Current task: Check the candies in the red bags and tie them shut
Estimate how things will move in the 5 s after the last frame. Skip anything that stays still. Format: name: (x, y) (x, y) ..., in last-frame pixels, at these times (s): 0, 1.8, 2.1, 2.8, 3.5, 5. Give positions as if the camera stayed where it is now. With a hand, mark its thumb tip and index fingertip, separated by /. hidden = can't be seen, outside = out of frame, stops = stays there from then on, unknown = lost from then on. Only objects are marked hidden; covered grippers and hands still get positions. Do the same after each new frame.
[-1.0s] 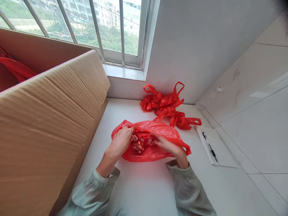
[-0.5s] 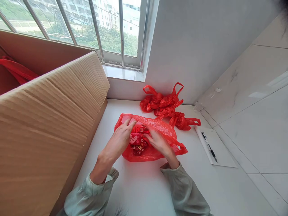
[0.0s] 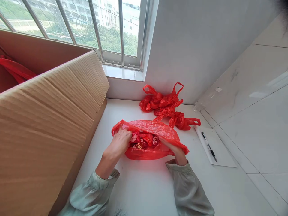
red plastic bag of dark red candies: (148, 141) (149, 142) (148, 142) (151, 144) (153, 146) (151, 143)
small dark red and white candy packet: hidden (156, 140) hidden hidden (151, 142) (188, 140)
left hand: (126, 139)/(129, 142) (128, 134)/(128, 141) (126, 132)/(127, 139) unknown
right hand: (165, 154)/(157, 138) (161, 146)/(159, 141) unknown

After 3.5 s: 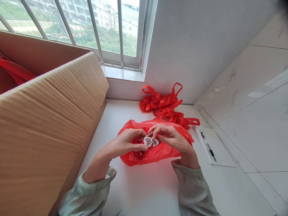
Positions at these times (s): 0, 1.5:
small dark red and white candy packet: (151, 142) (187, 140)
left hand: (148, 146)/(145, 146) (114, 136)/(115, 135)
right hand: (158, 136)/(153, 140) (182, 142)/(175, 132)

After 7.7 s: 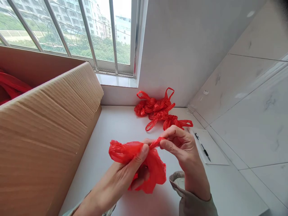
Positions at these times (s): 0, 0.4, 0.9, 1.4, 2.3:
red plastic bag of dark red candies: (144, 166) (133, 167) (142, 169) (143, 171) (151, 146)
right hand: (159, 141)/(160, 144) (152, 165)/(151, 170) (152, 149)/(135, 139) (150, 144)/(140, 147) (165, 126)/(165, 131)

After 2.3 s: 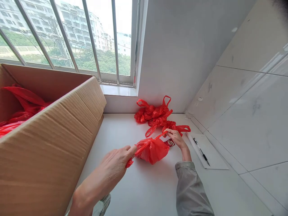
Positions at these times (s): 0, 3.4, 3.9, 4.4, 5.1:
red plastic bag with white candy packets: (173, 127) (173, 129) (176, 128) (172, 130) (145, 166)
right hand: (165, 131)/(165, 137) (162, 127)/(164, 119) (170, 130)/(175, 124) (172, 128)/(170, 129) (143, 159)/(143, 152)

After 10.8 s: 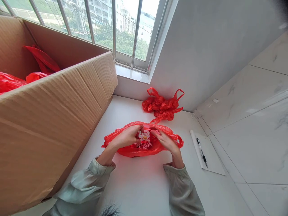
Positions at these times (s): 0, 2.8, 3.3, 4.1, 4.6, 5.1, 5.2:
white candy packet with red and yellow print: (144, 136) (146, 134) (145, 134) (147, 134) (147, 134) (148, 139) (149, 139)
right hand: (152, 132)/(148, 130) (150, 128)/(151, 132) (150, 126)/(151, 133) (151, 127)/(151, 132) (150, 129)/(151, 132) (151, 133)/(152, 136) (151, 133)/(152, 136)

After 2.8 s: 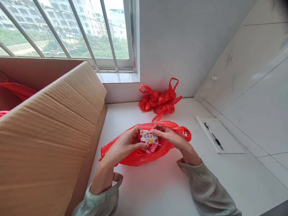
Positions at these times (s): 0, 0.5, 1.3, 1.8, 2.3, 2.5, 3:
white candy packet with red and yellow print: (148, 137) (147, 138) (149, 138) (149, 138) (151, 144) (151, 143) (146, 141)
right hand: (150, 130)/(153, 134) (149, 129)/(153, 135) (150, 129)/(153, 134) (150, 132)/(153, 134) (152, 137)/(155, 139) (152, 137)/(155, 139) (149, 136)/(150, 136)

